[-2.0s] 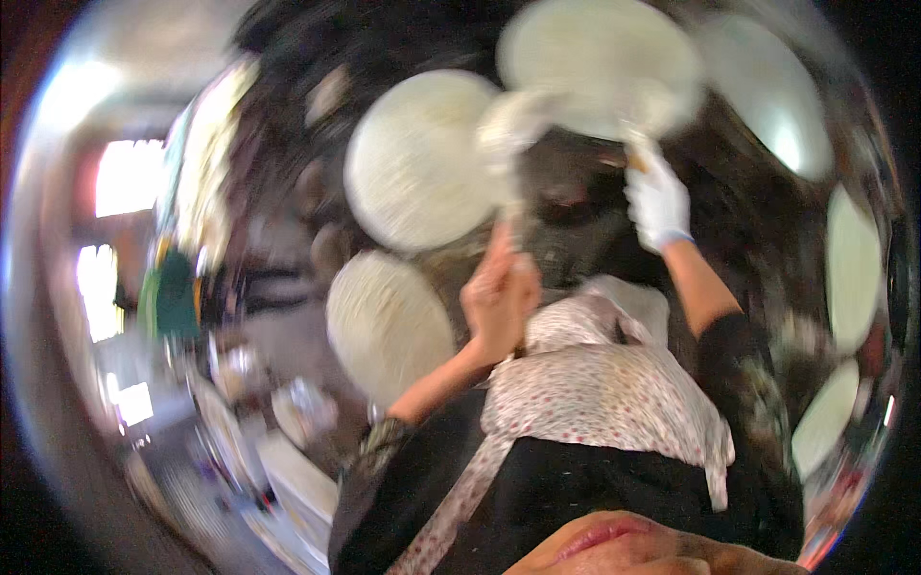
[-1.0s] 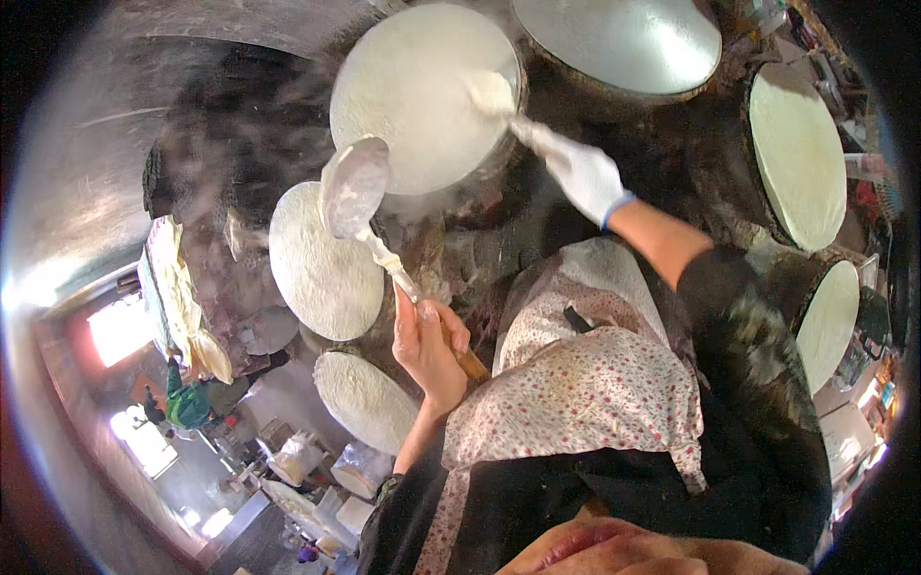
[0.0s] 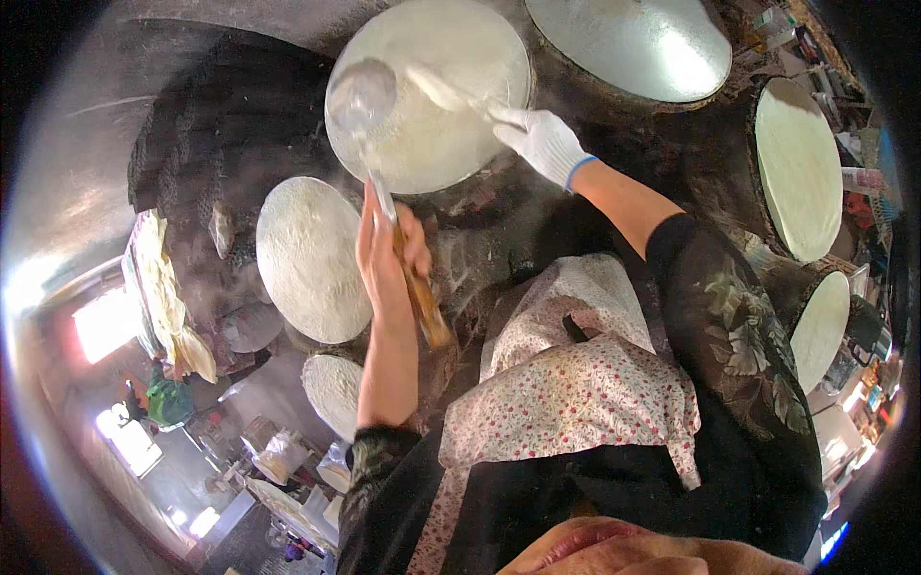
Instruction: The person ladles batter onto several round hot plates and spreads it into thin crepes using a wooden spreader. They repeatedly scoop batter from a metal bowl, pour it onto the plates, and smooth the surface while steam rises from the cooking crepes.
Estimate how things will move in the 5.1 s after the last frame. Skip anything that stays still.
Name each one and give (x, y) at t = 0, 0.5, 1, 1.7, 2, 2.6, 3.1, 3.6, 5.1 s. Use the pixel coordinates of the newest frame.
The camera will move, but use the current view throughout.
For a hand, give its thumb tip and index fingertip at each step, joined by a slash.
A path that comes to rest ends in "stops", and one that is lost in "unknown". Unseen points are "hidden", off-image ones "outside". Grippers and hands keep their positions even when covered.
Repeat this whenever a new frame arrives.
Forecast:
metal ladle with wooden handle: (381, 190) (424, 195) (359, 248) (433, 95) (606, 11) (688, 37) outside (617, 95) (620, 126)
long flat spreader with wooden handle: (468, 101) (502, 122) (508, 149) (475, 138) (679, 75) (731, 109) (727, 71) (748, 85) (660, 36)
left hand: (382, 209)/(371, 175) (419, 197)/(418, 175) (348, 281)/(357, 258) (409, 115)/(435, 89) (585, 9)/(588, 18) (679, 61)/(680, 35) (584, 13)/outside (613, 134)/(605, 96) (626, 181)/(611, 139)
right hand: (510, 130)/(505, 117) (541, 164)/(538, 142) (549, 187)/(543, 160) (522, 171)/(506, 146) (700, 155)/(697, 120) (721, 184)/(727, 168) (720, 132)/(723, 121) (735, 123)/(734, 113) (690, 92)/(676, 80)

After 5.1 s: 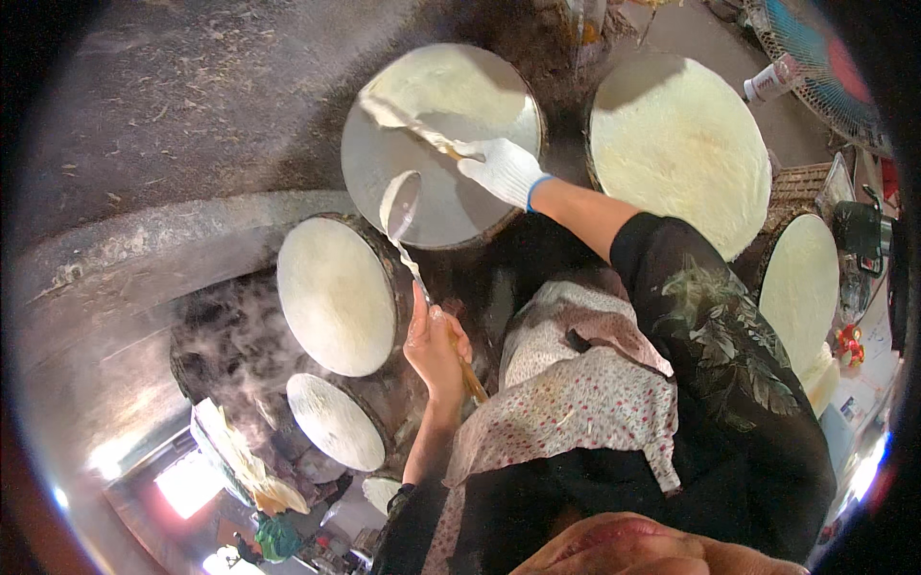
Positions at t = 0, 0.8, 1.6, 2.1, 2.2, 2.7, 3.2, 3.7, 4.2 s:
metal ladle with wooden handle: (414, 270) (412, 292) (409, 308) (387, 311) (351, 286) (360, 263) (328, 310) (264, 379) (338, 362)
long flat spreader with wooden handle: (420, 131) (385, 170) (402, 191) (397, 156) (375, 143) (401, 175) (457, 155) (391, 223) (439, 197)
left hand: (436, 315)/(417, 283) (432, 330)/(413, 301) (430, 339)/(411, 315) (410, 341)/(388, 318) (378, 313)/(357, 292) (383, 287)/(367, 269) (359, 353)/(331, 326) (299, 410)/(271, 385) (360, 399)/(347, 372)
right hand: (476, 158)/(469, 146) (446, 182)/(440, 176) (460, 202)/(454, 189) (458, 174)/(460, 161) (433, 158)/(427, 146) (468, 182)/(449, 169) (537, 236)/(528, 195) (414, 266)/(401, 228) (461, 272)/(461, 234)

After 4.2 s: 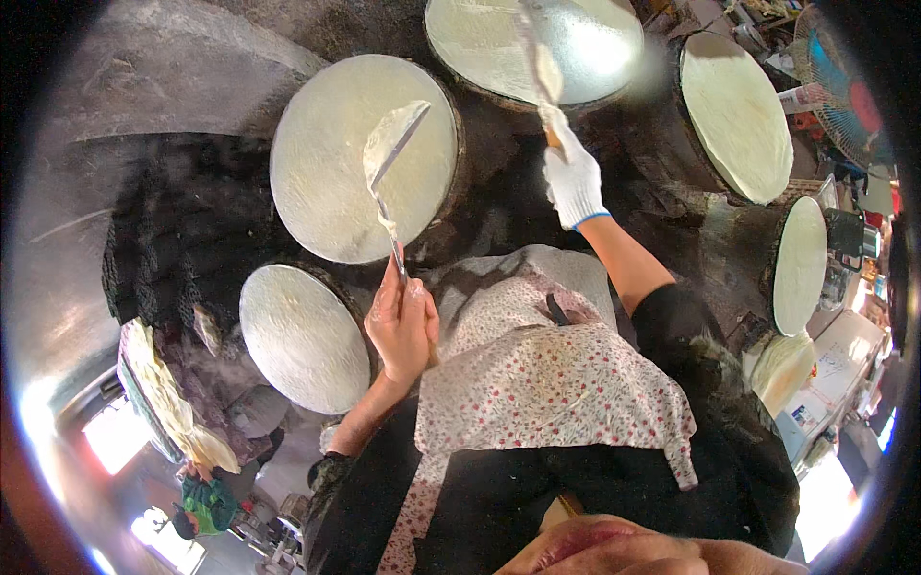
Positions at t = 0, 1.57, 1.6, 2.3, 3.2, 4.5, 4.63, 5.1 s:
metal ladle with wooden handle: (390, 227) (526, 232) (527, 233) (526, 208) (460, 218) (453, 128) (459, 62) (508, 103)
long flat spreader with wooden handle: (540, 75) (582, 80) (580, 101) (628, 39) (566, 52) (541, 38) (557, 84) (553, 80)
left hand: (414, 286)/(399, 245) (562, 281)/(555, 259) (563, 282)/(556, 260) (555, 265)/(553, 246) (489, 276)/(492, 258) (464, 173)/(460, 144) (463, 86)/(468, 69) (515, 112)/(521, 104)
right hand: (544, 155)/(547, 119) (628, 142)/(612, 116) (621, 156)/(603, 129) (634, 110)/(634, 92) (607, 120)/(608, 102) (595, 85)/(589, 68) (611, 125)/(603, 104) (602, 142)/(601, 122)

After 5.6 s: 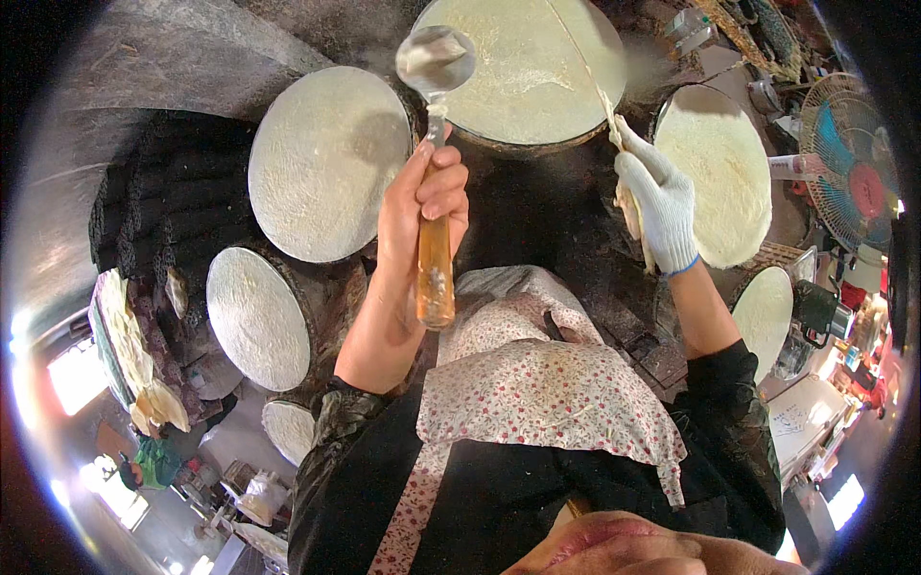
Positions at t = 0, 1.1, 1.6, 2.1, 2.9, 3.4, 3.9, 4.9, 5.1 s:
metal ladle with wooden handle: (436, 137) (414, 204) (489, 244) (594, 300) (579, 287) (580, 290) (602, 306) (619, 313) (613, 306)
long flat spreader with wooden handle: (597, 86) (540, 101) (594, 195) (718, 129) (745, 230) (751, 280) (733, 242) (798, 286) (820, 392)
thin round crepe: (717, 172) (717, 172) (717, 172) (717, 172) (743, 176) (713, 249) (727, 248) (770, 257) (788, 336)
thin round crepe: (763, 319) (763, 319) (763, 319) (763, 319) (763, 319) hidden hidden (768, 253) (787, 333)
left hand: (421, 140)/(446, 121) (396, 242)/(417, 214) (469, 292)/(491, 257) (571, 345)/(590, 310) (557, 323)/(570, 294) (561, 328)/(570, 297) (589, 337)/(594, 307) (599, 348)/(608, 320) (591, 339)/(602, 312)
right hand: (620, 161)/(616, 132) (571, 159)/(572, 150) (602, 261)/(592, 247) (697, 192)/(699, 194) (784, 235)/(791, 233) (719, 312)/(723, 306) (688, 287)/(716, 264) (776, 284)/(779, 280) (808, 367)/(815, 369)

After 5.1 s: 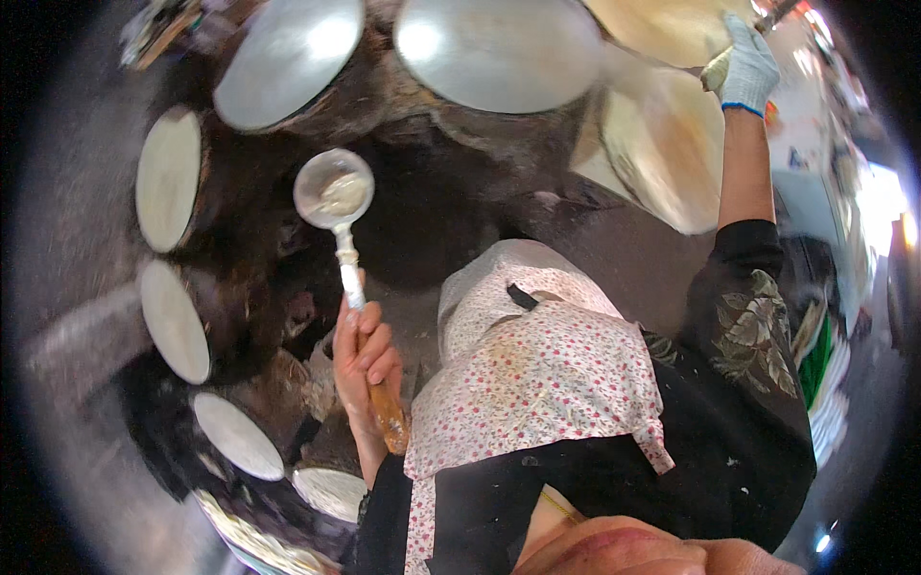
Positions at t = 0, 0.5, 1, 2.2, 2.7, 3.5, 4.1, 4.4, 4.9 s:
metal ladle with wooden handle: (348, 266) (341, 270) (342, 275) (352, 336) (406, 421) (436, 439) outside outside (441, 549)
long flat spreader with wooden handle: (763, 29) (702, 225) (684, 236) (514, 66) (414, 172) (405, 447) (392, 545) (387, 573) (329, 524)
thin round crepe: (665, 29) (645, 134) (632, 129) hidden hidden hidden hidden hidden hidden
thin round crepe: (665, 29) (645, 134) (632, 129) hidden hidden hidden hidden hidden hidden
left hand: (347, 313)/(356, 276) (338, 320)/(345, 280) (339, 326)/(350, 286) (372, 374)/(359, 336) (431, 448)/(408, 423) (450, 428)/(444, 424) outside outside (447, 547)/(456, 552)
right hand: (717, 24)/(727, 17) (687, 201)/(685, 209) (661, 209)/(658, 218) (564, 62)/(564, 53) (479, 151)/(472, 148) (412, 424)/(403, 427) (413, 520)/(393, 524) (413, 531)/(389, 542) (370, 492)/(342, 493)

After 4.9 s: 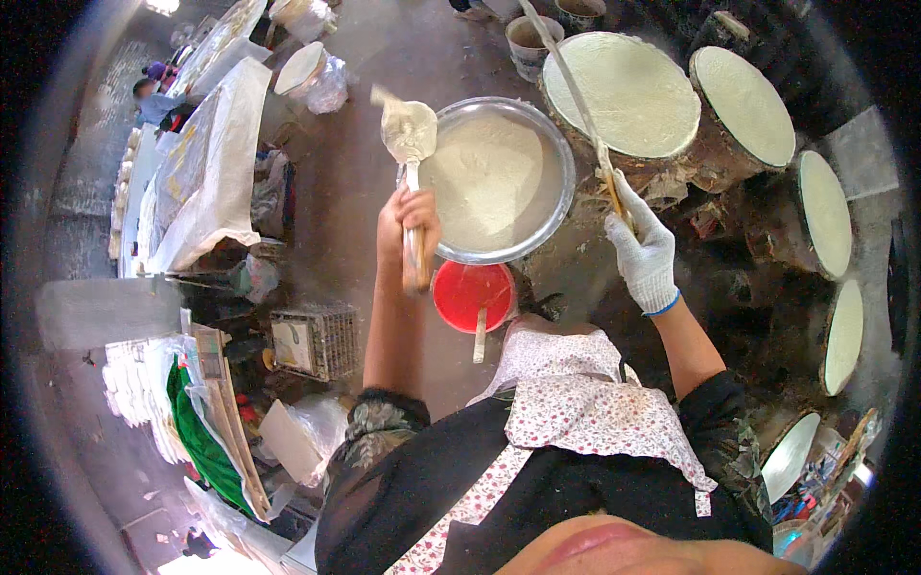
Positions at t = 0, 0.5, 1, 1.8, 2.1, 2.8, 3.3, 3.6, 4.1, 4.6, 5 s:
metal ladle with wooden handle: (412, 175) (733, 156) (830, 422) (763, 469) (815, 463) (803, 411) (809, 397) (813, 399) (804, 406) (793, 413) (783, 409)
long flat spreader with wooden handle: (583, 108) (794, 259) (748, 501) (726, 473) (751, 476) (758, 471) (752, 480) (750, 482) (771, 454) (769, 457) (766, 475)
left hand: (403, 181)/(400, 195) (721, 148)/(708, 153) (832, 411)/(832, 404) (763, 449)/(762, 463) (807, 453)/(812, 459) (801, 391)/(803, 402) (804, 379)/(808, 391) (809, 380)/(814, 392) (797, 390)/(803, 397) (781, 406)/(790, 408) (769, 408)/(780, 405)
right hand: (612, 219)/(617, 176) (745, 327)/(760, 312) (719, 488)/(729, 495) (721, 443)/(713, 458) (745, 452)/(739, 464) (743, 454)/(740, 462) (750, 460)/(747, 469) (747, 466)/(742, 476) (751, 452)/(752, 457) (752, 463)/(757, 464) (751, 469)/(758, 468)

